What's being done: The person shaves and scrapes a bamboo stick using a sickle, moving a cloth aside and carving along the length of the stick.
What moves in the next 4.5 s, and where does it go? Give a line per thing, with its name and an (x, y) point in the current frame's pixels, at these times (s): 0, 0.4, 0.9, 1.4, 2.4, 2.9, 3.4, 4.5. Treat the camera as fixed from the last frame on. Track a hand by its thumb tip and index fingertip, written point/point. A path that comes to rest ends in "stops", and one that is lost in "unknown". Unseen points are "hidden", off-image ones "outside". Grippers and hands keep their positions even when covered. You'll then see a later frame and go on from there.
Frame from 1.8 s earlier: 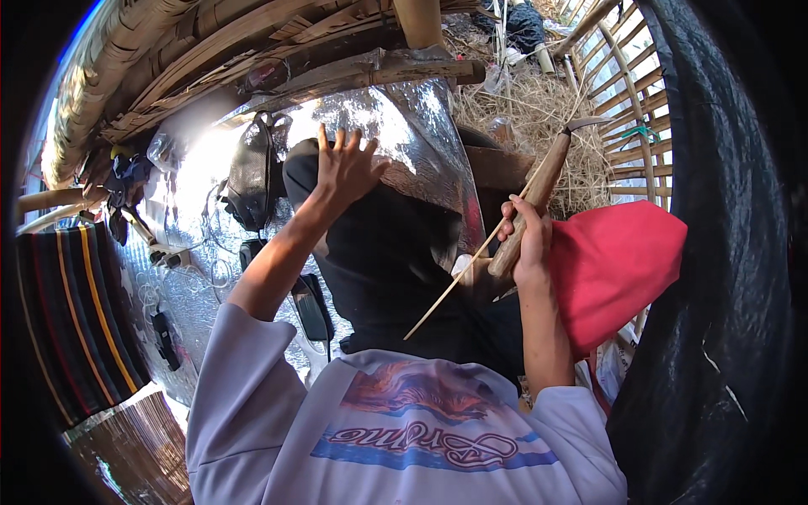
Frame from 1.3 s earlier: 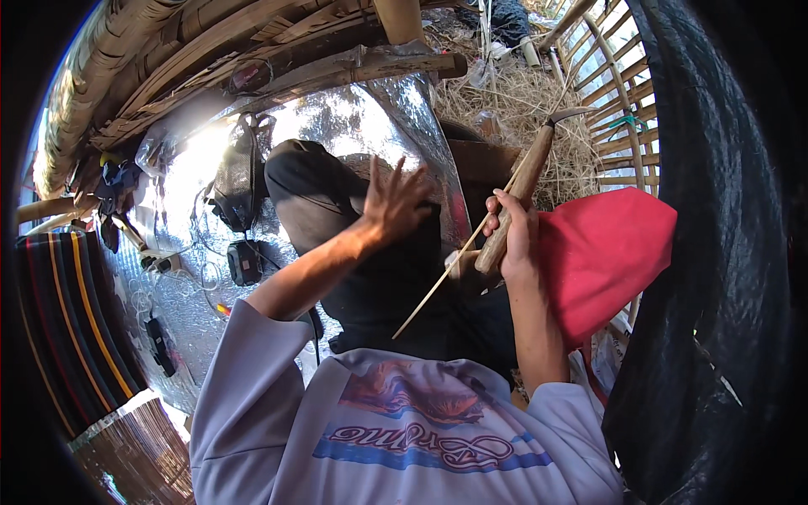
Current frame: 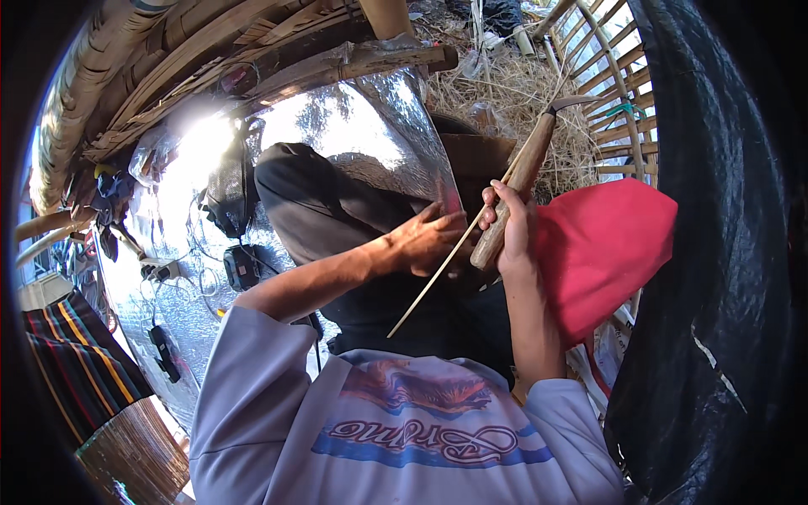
sickle with wooden handle: (521, 178) (518, 175) (539, 161) (519, 158) (454, 210) (458, 205) (432, 221) (463, 193)
thin bamboo stick: (484, 212) (480, 211) (517, 126) (514, 135) (403, 166) (395, 166) (393, 167) (399, 176)
left hand: (448, 271)/(474, 251) (423, 221)/(428, 224) (433, 224)/(434, 212) (412, 251)/(410, 243) (390, 198)/(395, 209) (388, 193)/(394, 204) (383, 193)/(388, 206) (389, 201)/(390, 217)
right hand: (497, 184)/(502, 187) (492, 185)/(495, 189) (506, 171)/(517, 166) (485, 173)/(497, 168) (451, 250)/(473, 226) (461, 243)/(481, 225) (453, 257)/(472, 230) (470, 218)/(493, 214)

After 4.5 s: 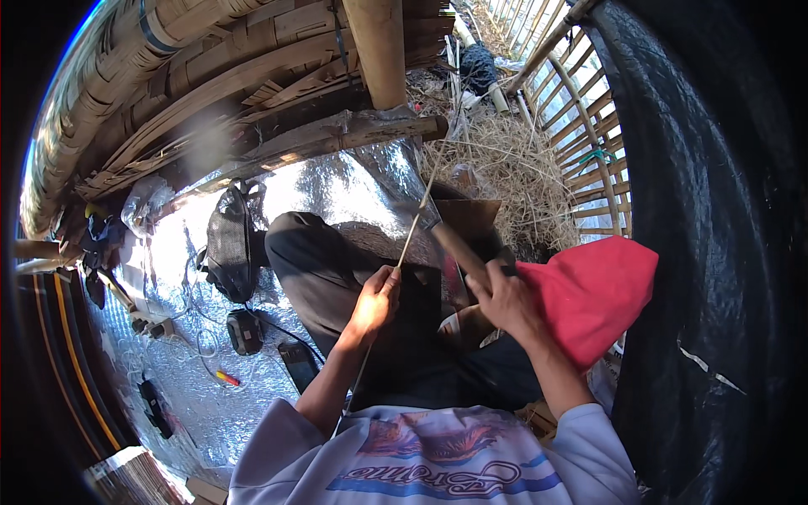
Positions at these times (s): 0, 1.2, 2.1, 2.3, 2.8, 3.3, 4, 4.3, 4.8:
sickle with wooden handle: (465, 258) (479, 246) (481, 239) (477, 250) (489, 280) (542, 251) (620, 253) (656, 260) (704, 274)
thin bamboo stick: (407, 245) (410, 245) (411, 244) (410, 246) (408, 274) (306, 213) (271, 139) (372, 74) outside
left hand: (398, 269)/(400, 283) (403, 265)/(402, 281) (408, 268)/(406, 282) (404, 269)/(404, 283) (406, 273)/(416, 270) (320, 196)/(385, 211) (227, 72)/(265, 144) outside/(358, 80) unknown
right hand: (472, 281)/(491, 275) (490, 271)/(506, 263) (495, 271)/(510, 251) (488, 278)/(502, 248) (510, 289)/(480, 281) (524, 262)/(530, 233) (635, 237)/(632, 233) (675, 244)/(671, 241) (741, 263)/(731, 262)

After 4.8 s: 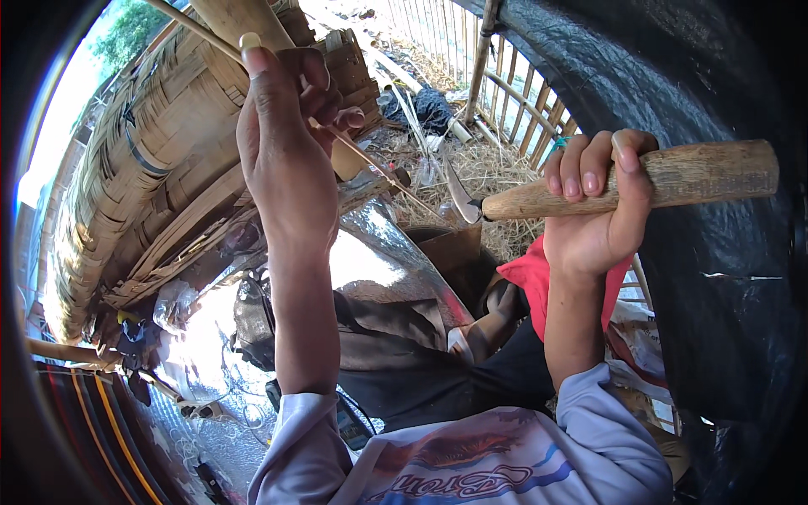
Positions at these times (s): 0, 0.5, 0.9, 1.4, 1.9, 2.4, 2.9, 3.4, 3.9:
sickle with wooden handle: (593, 187) (588, 171) (566, 140) (578, 132) (572, 157) (568, 163) (558, 167) (565, 167) (541, 136)
thin bamboo stick: (297, 96) (327, 83) (334, 78) (372, 85) (357, 107) (345, 122) (350, 101) (355, 98) (355, 109)
left hand: (250, 58)/(321, 69) (286, 32)/(335, 75) (311, 32)/(355, 77) (363, 42)/(389, 90) (339, 75)/(379, 107) (332, 94)/(366, 126) (338, 60)/(366, 99) (339, 62)/(372, 98) (357, 80)/(384, 115)
right hand: (630, 153)/(619, 159) (662, 146)/(627, 138) (539, 99)/(535, 119) (574, 84)/(554, 91) (600, 104)/(579, 107) (579, 122)/(564, 127) (564, 124)/(550, 133) (630, 131)/(600, 121) (535, 89)/(522, 108)

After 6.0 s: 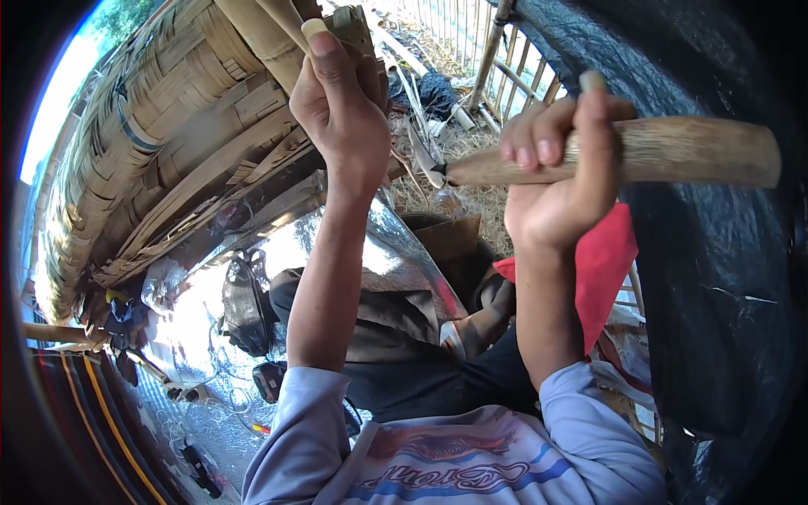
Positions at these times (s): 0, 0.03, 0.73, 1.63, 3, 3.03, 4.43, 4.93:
sickle with wooden handle: (574, 157) (581, 161) (592, 145) (571, 149) (561, 219) (565, 221) (512, 334) (519, 315)
thin bamboo stick: (338, 86) (343, 84) (345, 86) (351, 94) (297, 108) (294, 116) (316, 303) (336, 275)
left hand: (323, 37)/(366, 82) (328, 36)/(367, 82) (326, 42)/(359, 87) (348, 41)/(369, 86) (281, 95)/(337, 123) (276, 102)/(333, 130) (254, 362)/(310, 316) (289, 317)/(337, 287)
right hand: (599, 97)/(579, 113) (625, 106)/(601, 119) (601, 87)/(603, 96) (552, 97)/(557, 109) (566, 178)/(573, 186) (574, 180)/(578, 187) (547, 412)/(543, 366) (528, 373)/(531, 329)

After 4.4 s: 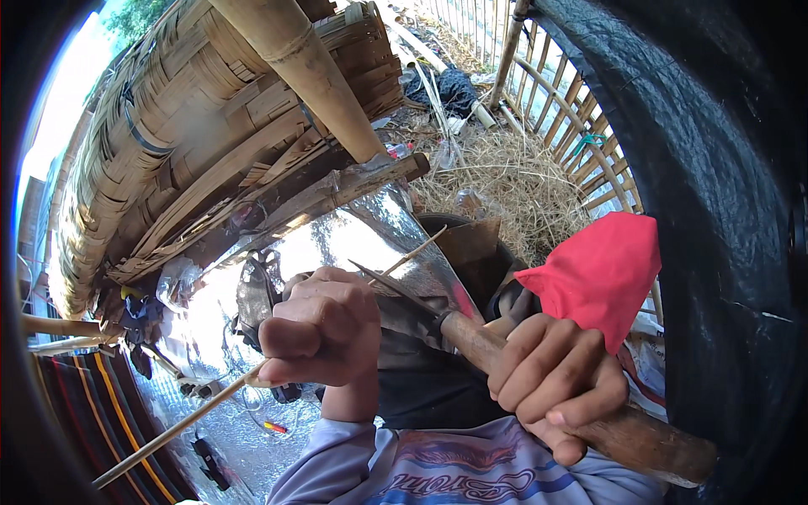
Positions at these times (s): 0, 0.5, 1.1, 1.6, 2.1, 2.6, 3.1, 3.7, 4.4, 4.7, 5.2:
sickle with wooden handle: (520, 369) (529, 350) (441, 277) (488, 271) (463, 317) (555, 271) (579, 218) (522, 242) (554, 204) (613, 199) (680, 254)
thin bamboo stick: (316, 328) (338, 297) (330, 328) (403, 300) (431, 310) (427, 274) (444, 288) (451, 300) (470, 270) (505, 253) (574, 260)
left hand: (252, 387)/(311, 340) (289, 341)/(341, 307) (205, 410)/(246, 386) (236, 331)/(265, 323) (376, 350)/(361, 336) (400, 327)/(399, 332) (408, 355)/(404, 359) (408, 359)/(405, 365) (435, 324)/(429, 328) (468, 304)/(461, 303) (532, 284)/(512, 286)
right hand: (549, 450)/(550, 404) (532, 413)/(541, 365) (425, 308)/(429, 264) (434, 303)/(440, 288) (427, 320)/(431, 304) (565, 247)/(567, 254) (623, 175)/(612, 191) (559, 191)/(550, 209) (598, 171)/(584, 184) (690, 184)/(669, 196) (734, 249)/(723, 257)

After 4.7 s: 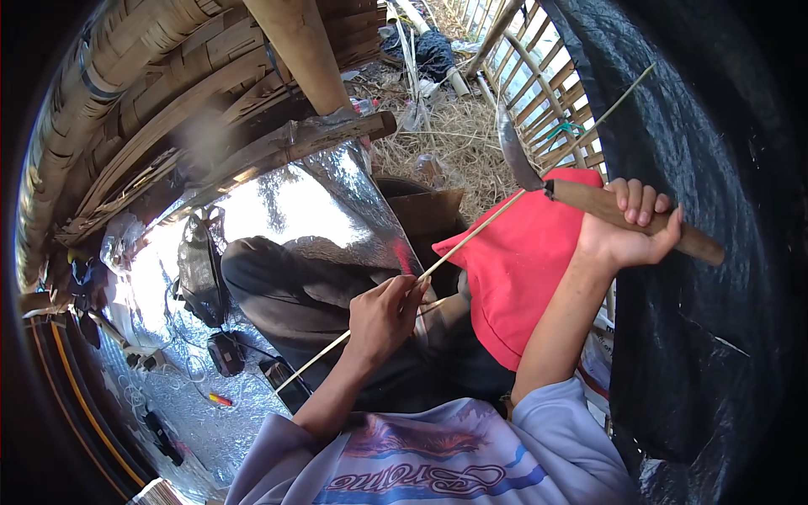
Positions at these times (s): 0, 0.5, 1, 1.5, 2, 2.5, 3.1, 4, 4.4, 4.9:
sickle with wooden handle: (600, 202) (652, 268) (636, 273) (615, 265) (619, 261) (617, 230) (620, 211) (644, 210) (638, 201) (640, 204)
thin bamboo stick: (470, 236) (544, 255) (530, 255) (525, 257) (525, 254) (531, 250) (538, 230) (547, 216) stops
left hand: (424, 288)/(416, 286) (497, 275)/(475, 274) (465, 281)/(442, 286) (462, 288)/(435, 299) (477, 281)/(449, 294) (480, 283)/(458, 300) (476, 277)/(468, 298) (487, 276)/(485, 299) (492, 275)/(491, 297) (488, 281)/(478, 307)
right hand: (683, 209)/(660, 215) (707, 275)/(694, 280) (686, 279)/(675, 284) (672, 257)/(664, 265) (670, 251)/(664, 261) (667, 214)/(660, 209) (673, 211)/(642, 189) (677, 207)/(665, 204) (660, 190)/(652, 186) (668, 198)/(657, 189)

